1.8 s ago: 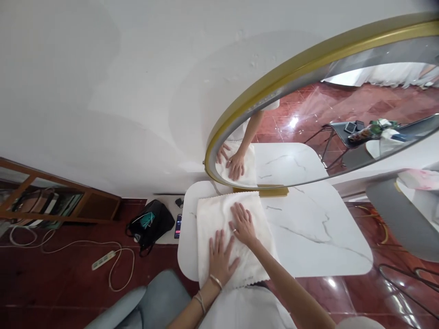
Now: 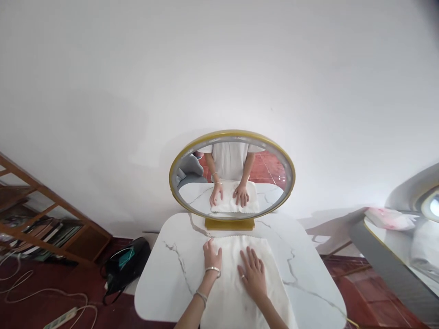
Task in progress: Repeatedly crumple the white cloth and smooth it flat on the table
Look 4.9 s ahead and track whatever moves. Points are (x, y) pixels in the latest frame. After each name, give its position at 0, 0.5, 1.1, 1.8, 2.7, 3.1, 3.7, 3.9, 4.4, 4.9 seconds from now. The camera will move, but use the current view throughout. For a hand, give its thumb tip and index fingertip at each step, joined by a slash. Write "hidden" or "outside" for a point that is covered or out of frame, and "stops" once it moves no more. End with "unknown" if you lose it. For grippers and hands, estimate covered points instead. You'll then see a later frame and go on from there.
white cloth: (241, 281) (242, 284) (247, 293) (242, 283) (248, 271) (252, 208) (242, 164) (239, 164) (228, 163) (253, 167)
left hand: (217, 250)/(213, 241) (216, 249)/(217, 243) (219, 259)/(217, 264) (211, 240)/(212, 243) (207, 229)/(208, 233) (208, 183)/(212, 187) (240, 141)/(235, 129) (228, 139)/(228, 130) (215, 144)/(215, 131) (284, 158)/(286, 149)
right hand: (240, 266)/(241, 252) (242, 265)/(242, 252) (232, 254)/(226, 247) (267, 247)/(275, 253) (297, 248)/(299, 250) (315, 188)/(309, 187) (265, 150)/(267, 137) (256, 146)/(257, 134) (226, 142)/(223, 131) (282, 165)/(290, 156)

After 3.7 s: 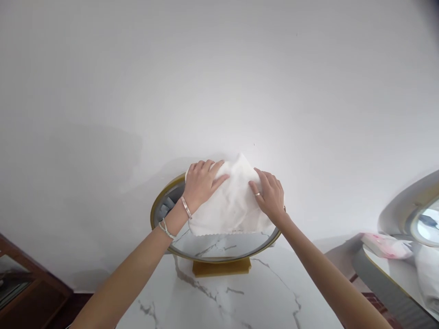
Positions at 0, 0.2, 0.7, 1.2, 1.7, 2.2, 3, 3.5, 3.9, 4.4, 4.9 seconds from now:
white cloth: (230, 199) (226, 199) (215, 199) (242, 200) (244, 248) (255, 234) (240, 264) (238, 220) (226, 196) (227, 264) (229, 214)
left hand: (226, 176)/(221, 163) (215, 174)/(214, 164) (201, 180)/(201, 167) (271, 191)/(272, 181) (247, 239)/(255, 234) (258, 230)/(263, 228) (228, 260)/(235, 262) (228, 220)/(235, 219) (224, 185)/(226, 170) (211, 264)/(217, 262) (211, 219)/(217, 217)
right hand: (252, 184)/(253, 170) (243, 179)/(243, 167) (212, 177)/(209, 166) (271, 197)/(278, 188) (255, 250)/(254, 254) (265, 239)/(262, 242) (251, 258)/(242, 263) (250, 229)/(241, 228) (233, 206)/(232, 189) (239, 258)/(226, 260) (225, 231)/(229, 221)

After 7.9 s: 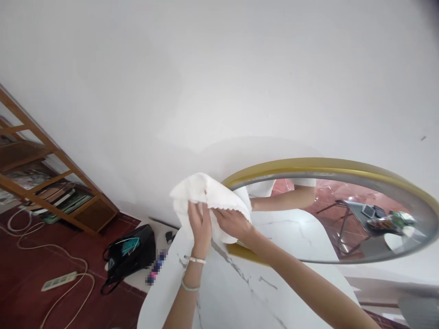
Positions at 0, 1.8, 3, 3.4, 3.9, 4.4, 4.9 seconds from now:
white cloth: (209, 201) (272, 259) (269, 290) (263, 321) (262, 320) (263, 319) outside
left hand: (202, 206)/(201, 198) (279, 270)/(287, 271) (264, 278)/(268, 268) (241, 283)/(248, 272) (241, 282)/(244, 267) (240, 273)/(242, 268) (259, 278)/(256, 280)
right hand: (221, 217)/(215, 216) (278, 274)/(272, 262) (290, 286)/(283, 268) (303, 303)/(298, 299) (293, 272)/(291, 270) (295, 273)/(295, 275) (358, 307)/(358, 309)

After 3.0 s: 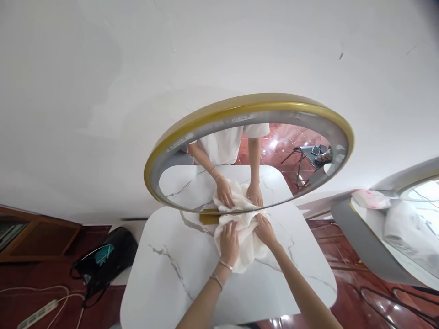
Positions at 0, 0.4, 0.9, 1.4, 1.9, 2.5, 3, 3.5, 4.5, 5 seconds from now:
white cloth: (242, 240) (239, 265) (239, 264) (239, 264) (270, 265) (332, 263) (366, 264) (364, 277) (285, 264) (276, 245)
left hand: (237, 233)/(239, 224) (218, 245)/(223, 234) (218, 245)/(219, 232) (216, 238)/(217, 234) (226, 238)/(225, 240) (272, 239)/(265, 240) (308, 245)/(287, 241) (303, 248)/(285, 249) (268, 240)/(264, 229) (261, 216)/(254, 205)
right hand: (259, 230)/(253, 219) (268, 239)/(265, 237) (260, 219)/(258, 219) (261, 220)/(261, 221) (301, 228)/(301, 229) (392, 234)/(382, 231) (438, 246)/(420, 238) (428, 250)/(402, 235) (296, 238)/(290, 227) (276, 221)/(276, 210)

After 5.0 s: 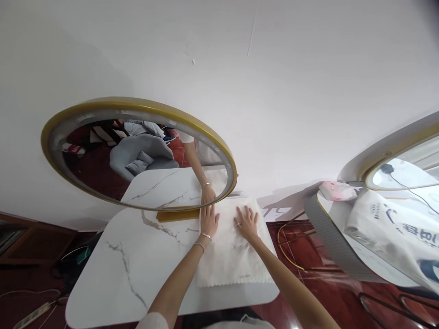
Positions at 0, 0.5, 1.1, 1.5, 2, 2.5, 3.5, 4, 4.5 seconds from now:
white cloth: (232, 242) (234, 232) (242, 245) (244, 254) (241, 218) (243, 259) (206, 261) (193, 258) (173, 263)
left hand: (218, 213)/(215, 203) (223, 205)/(219, 201) (240, 225)/(237, 212) (241, 264)/(240, 243) (239, 224)/(244, 212) (246, 291)/(245, 263) (182, 226)/(185, 225) (189, 228)/(187, 216) (175, 229)/(171, 216)
right hand: (235, 218)/(237, 208) (225, 207)/(225, 198) (257, 224)/(250, 211) (250, 262)/(250, 243) (243, 222)/(243, 209) (254, 280)/(254, 258) (225, 223)/(223, 221) (199, 225)/(200, 212) (184, 229)/(182, 218)

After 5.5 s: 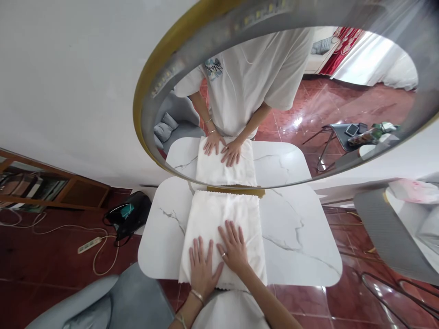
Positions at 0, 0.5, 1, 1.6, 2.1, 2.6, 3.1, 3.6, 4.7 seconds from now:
white cloth: (224, 238) (254, 228) (222, 237) (244, 240) (231, 238) (194, 218) (186, 214) (183, 220) (178, 249)
left hand: (219, 259)/(213, 240) (261, 262)/(251, 235) (226, 269)/(218, 244) (240, 271)/(235, 248) (222, 221)/(218, 207) (189, 197)/(187, 186) (178, 193)/(175, 180) (182, 194)/(185, 182) (168, 261)/(168, 243)
right hand: (221, 241)/(220, 226) (259, 228)/(266, 214) (227, 250)/(235, 234) (250, 252)/(260, 235) (230, 215)/(234, 202) (197, 196)/(202, 185) (188, 189)/(191, 178) (186, 197)/(189, 185) (175, 266)/(174, 245)

